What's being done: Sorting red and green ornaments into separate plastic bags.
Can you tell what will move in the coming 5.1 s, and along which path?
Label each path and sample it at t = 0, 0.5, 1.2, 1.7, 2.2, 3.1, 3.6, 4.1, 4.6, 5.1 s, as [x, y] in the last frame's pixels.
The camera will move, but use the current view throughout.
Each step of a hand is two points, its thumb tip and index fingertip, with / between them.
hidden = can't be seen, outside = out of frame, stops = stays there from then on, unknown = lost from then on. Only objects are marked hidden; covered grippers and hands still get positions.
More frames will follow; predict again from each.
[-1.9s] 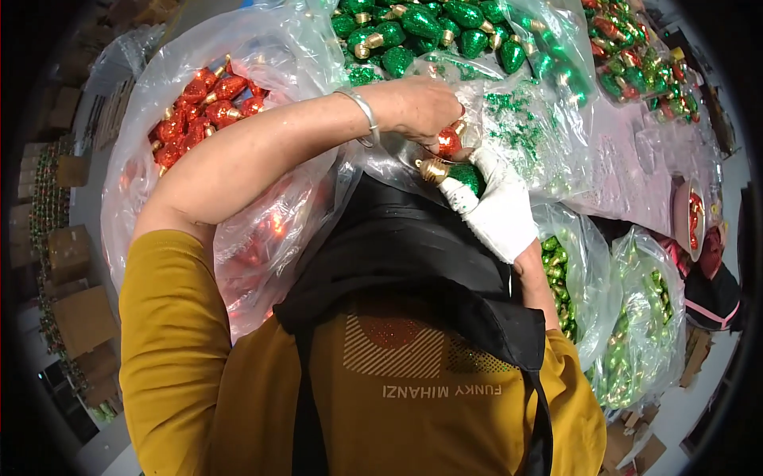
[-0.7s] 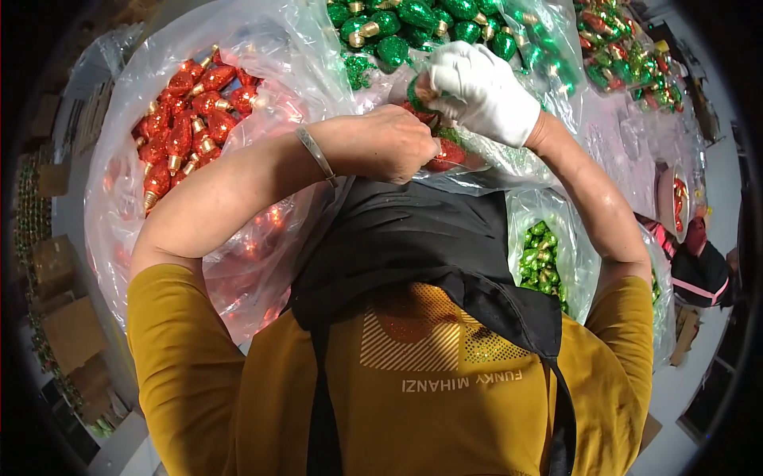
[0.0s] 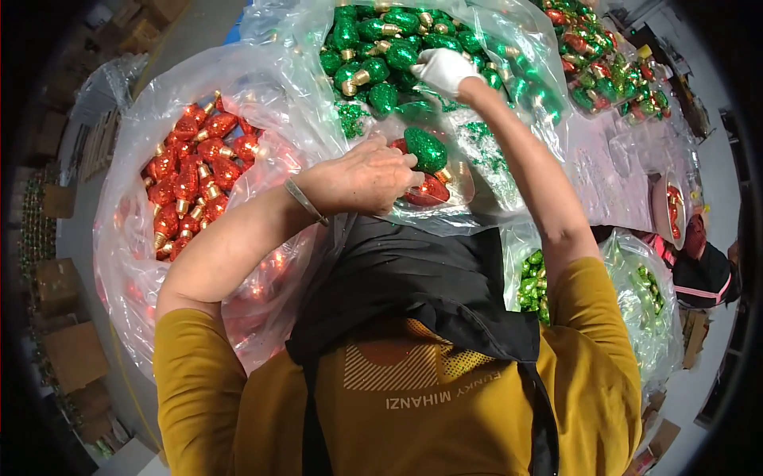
clear plastic tub: [429, 170] [396, 165] [416, 162] [420, 167] [420, 167] [394, 170] [401, 166] [401, 166] [401, 166] [396, 145]
red glitter bulb ornament: [427, 190] [412, 171] [423, 185] [418, 183] [420, 183] [394, 192] [401, 186] [401, 186] [401, 186] [395, 167]
dark green glitter bulb ornament: [426, 149] [412, 130] [425, 147] hidden hidden [409, 155] [415, 149] [415, 149] [415, 149] hidden
lime green glitter bulb ornament: hidden hidden [582, 225] [405, 157] [404, 142] [386, 148] [376, 151] [376, 151] hidden hidden
red glitter bulb ornament: hidden hidden hidden hidden hidden hidden hidden [206, 183] [409, 133] [385, 118]
dark green glitter bulb ornament: hidden hidden hidden hidden hidden [425, 123] [462, 130] [496, 138] [459, 142] [422, 147]
left hand: [395, 187]/[409, 179] [388, 167]/[419, 156] [381, 185]/[395, 165] [381, 171]/[385, 151] [383, 162]/[388, 146] [400, 164]/[383, 151] [211, 194]/[196, 188] [225, 192]/[212, 170] [400, 141]/[415, 104] [396, 121]/[405, 107]
right hand: [414, 70]/[420, 66] [554, 248]/[555, 246] [569, 231]/[580, 222] [411, 141]/[396, 132] [411, 138]/[395, 126] [467, 121]/[464, 115] [445, 150]/[460, 133] [513, 133]/[501, 123] [491, 122]/[463, 103] [426, 131]/[424, 106]

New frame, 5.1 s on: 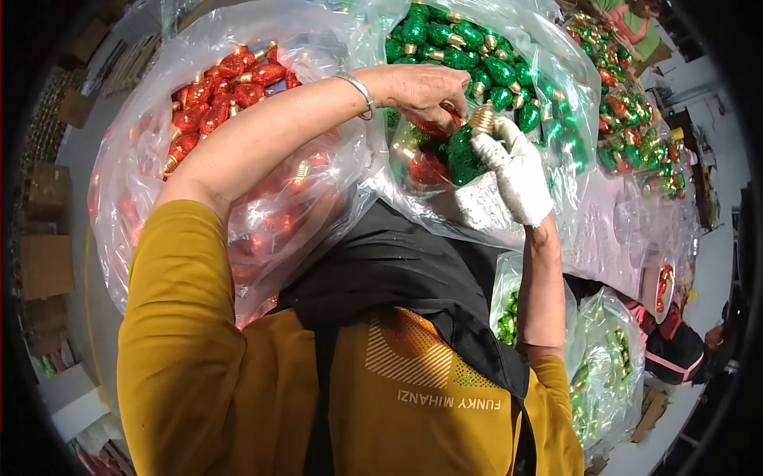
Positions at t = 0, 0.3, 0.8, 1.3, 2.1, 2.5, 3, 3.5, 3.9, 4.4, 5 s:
clear plastic tub: [432, 149] [433, 152] [428, 159] [426, 157] [423, 153] [434, 150] [435, 156] [447, 152] [443, 153] [633, 187] [620, 143]
red glitter bulb ornament: [427, 168] [444, 174] hidden hidden [434, 178] [445, 176] hidden hidden hidden hidden hidden
red glitter bulb ornament: [435, 119] [427, 121] [417, 130] [424, 131] [437, 133] [436, 127] [434, 129] [544, 141] [601, 154] [645, 169] hidden
dark green glitter bulb ornament: [465, 155] [444, 148] [428, 174] [425, 172] [419, 168] [427, 165] [429, 163] [443, 160] [441, 164] [636, 182] [628, 136]
lime green glitter bulb ornament: hidden hidden hidden hidden hidden [552, 249] [479, 130] [473, 117] [473, 134] [656, 191] hidden
left hand: [445, 125]/[457, 115] [437, 115]/[453, 106] [431, 121]/[433, 112] [411, 126]/[444, 115] [421, 168]/[446, 124] [423, 164]/[445, 117] [439, 171]/[456, 107] [450, 157]/[474, 121] [452, 157]/[473, 129] [447, 145]/[465, 123] [399, 120]/[400, 109]
right hand: [474, 141]/[477, 120] [449, 128]/[453, 120] [417, 143]/[428, 136] [420, 159]/[430, 157] [524, 304]/[521, 303] [548, 275]/[544, 276] [489, 155]/[512, 162] [467, 138]/[480, 146] [453, 190]/[462, 172] [627, 203]/[633, 203] [627, 148]/[632, 148]

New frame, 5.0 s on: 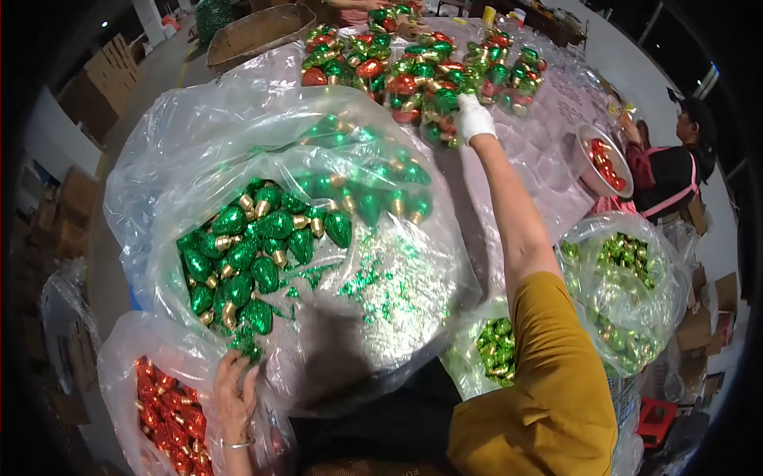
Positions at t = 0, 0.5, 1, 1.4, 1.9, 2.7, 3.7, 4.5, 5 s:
clear plastic tub: [445, 117] [437, 84] hidden hidden hidden hidden hidden hidden hidden
clear plastic tub: hidden hidden [522, 196] [384, 320] [372, 321] [357, 340] stops
red glitter bulb ornament: hidden hidden hidden hidden hidden [184, 368] [209, 375] [309, 389] [350, 390]
dark green glitter bulb ornament: hidden hidden hidden hidden hidden [163, 331] [188, 337] [321, 337] [323, 377]
lime green glitter bulb ornament: hidden hidden hidden hidden hidden [543, 362] [507, 349] [405, 398] [360, 395]
left hand: [253, 372]/[246, 361] [239, 365]/[234, 354] [157, 414]/[150, 407] [184, 418]/[166, 408] [205, 361]/[199, 353] [172, 332]/[163, 309] [194, 342]/[182, 320] [340, 362]/[298, 342] [331, 386]/[325, 362]
right hand: [455, 112]/[460, 106] [477, 103]/[488, 93] [499, 187]/[503, 183] [379, 340]/[379, 330] [375, 342]/[372, 332] [527, 369]/[528, 373] [519, 357]/[527, 366] [405, 393]/[424, 355] [382, 397]/[362, 360]

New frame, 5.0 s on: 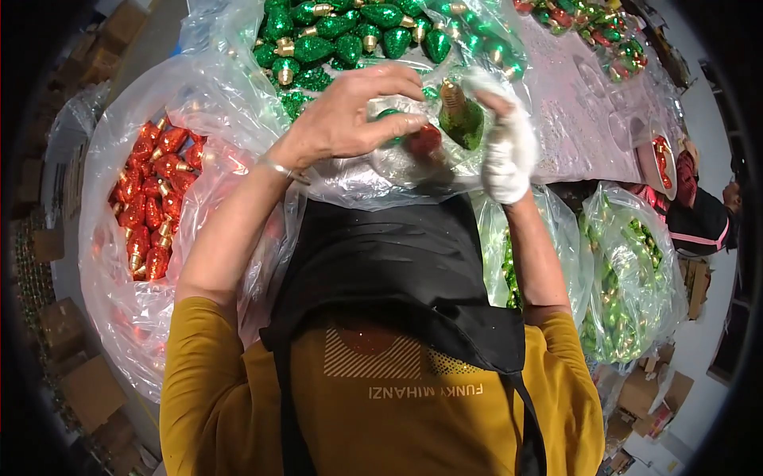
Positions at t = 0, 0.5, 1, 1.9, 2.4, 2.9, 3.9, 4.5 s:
clear plastic tub: [408, 143] [409, 143] [401, 151] [410, 165] [413, 163] [417, 166] [368, 141] [368, 141]
red glitter bulb ornament: [423, 140] [432, 147] [419, 157] [426, 179] [425, 183] [433, 185] [387, 134] [387, 134]
dark green glitter bulb ornament: [390, 126] [398, 136] [383, 148] [388, 162] [390, 169] [396, 164] [369, 153] [369, 153]
lime green glitter bulb ornament: [460, 117] [425, 121] [391, 125] [400, 137] [406, 144] [418, 143] [357, 129] [357, 129]
left hand: [404, 127]/[415, 93] [374, 142]/[386, 130] [352, 162]/[365, 155] [354, 158]/[373, 149] [358, 165]/[380, 151] [358, 159]/[379, 152] [328, 154]/[344, 142] [151, 168]/[143, 160]
right hand: [478, 134]/[466, 96] [442, 111]/[441, 106] [398, 123]/[400, 115] [397, 179]/[389, 167] [421, 166]/[423, 159] [431, 172]/[441, 170] [513, 269]/[520, 269] [539, 169]/[531, 168]

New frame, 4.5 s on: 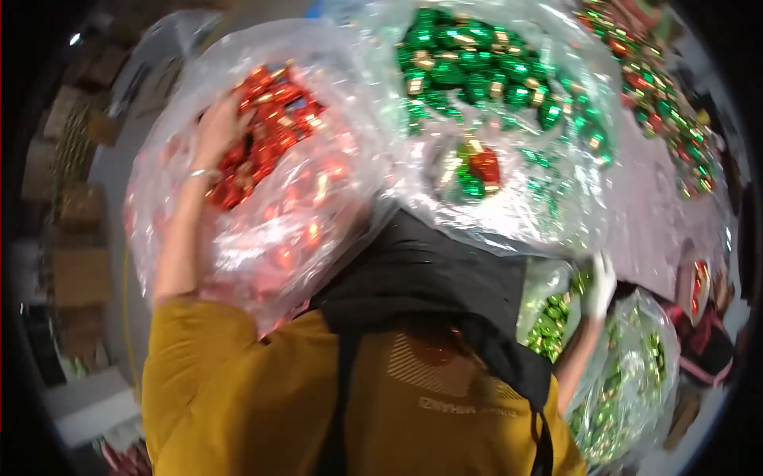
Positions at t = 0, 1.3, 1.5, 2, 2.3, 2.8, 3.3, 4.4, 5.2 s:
clear plastic tub: [470, 171] [470, 171] [470, 171] [470, 171] [477, 184] [473, 192] [461, 197] [458, 185] [440, 176]
lime green glitter bulb ornament: [581, 280] [563, 182] [563, 198] [528, 225] [532, 220] [539, 245] hidden [517, 198] [481, 152]
red glitter bulb ornament: hidden [484, 134] [480, 150] [454, 146] [478, 164] [465, 185] [470, 187] hidden [435, 195]
dark green glitter bulb ornament: hidden [584, 125] [567, 133] [500, 226] [503, 226] [495, 224] [488, 167] [480, 154] [441, 137]
left hand: [255, 110]/[248, 98] [488, 154]/[511, 122] [486, 162]/[504, 137] [480, 156]/[481, 149] [487, 187]/[491, 179] [465, 176]/[469, 174] [446, 228]/[453, 211] [439, 222]/[458, 208] [429, 212]/[440, 182]
right hand: [592, 253]/[585, 249] [589, 142]/[586, 119] [583, 157]/[577, 121] [505, 243]/[491, 189] [517, 256]/[498, 208] [513, 248]/[500, 200] [507, 180]/[506, 150] [478, 156]/[494, 155] [457, 103]/[464, 105]

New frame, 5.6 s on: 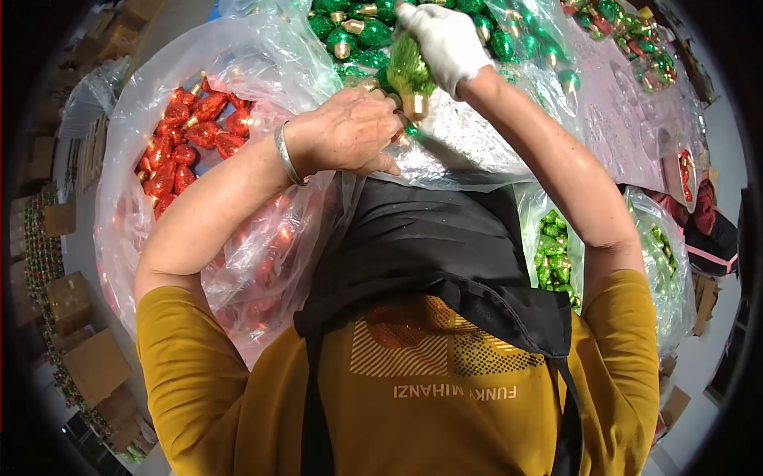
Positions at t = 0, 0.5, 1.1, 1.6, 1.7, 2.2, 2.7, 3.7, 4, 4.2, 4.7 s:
clear plastic tub: [391, 119] [394, 110] [405, 114] [398, 111] [401, 115] [380, 118] [381, 103] [381, 103] [381, 103] [381, 103] [370, 85]
lime green glitter bulb ornament: [410, 71] [416, 94] [423, 123] [420, 108] [411, 122] [408, 115] [405, 107] [405, 107] [405, 107] hidden hidden
red glitter bulb ornament: [399, 147] [393, 138] [387, 127] [401, 120] [398, 119] [381, 118] [360, 116] [360, 116] [360, 116] [360, 116] hidden
lime green glitter bulb ornament: hidden hidden hidden hidden hidden [546, 226] [570, 237] [527, 120] [491, 62] [460, 90] [455, 57]
red glitter bulb ornament: hidden hidden hidden hidden hidden hidden [178, 163] [372, 75] [391, 75] [384, 67] [368, 51]
dark green glitter bulb ornament: hidden hidden hidden hidden hidden hidden hidden [453, 63] [478, 17] [409, 65] [397, 38]
left hand: [382, 170]/[383, 127] [388, 165]/[384, 123] [383, 161]/[381, 121] [405, 128]/[419, 91] [384, 132]/[414, 92] [381, 122]/[389, 83] [184, 162]/[178, 142] [357, 97]/[361, 35] [382, 90]/[379, 62] [369, 71]/[369, 52] [359, 58]/[367, 34]
right hand: [401, 15]/[405, 22] [386, 56]/[390, 34] [412, 103]/[401, 97] [534, 140]/[532, 136] [559, 186]/[559, 185] [535, 233]/[549, 235] [581, 227]/[570, 216] [441, 64]/[457, 52] [479, 26]/[473, 23] [428, 49]/[425, 42] [398, 25]/[409, 19]

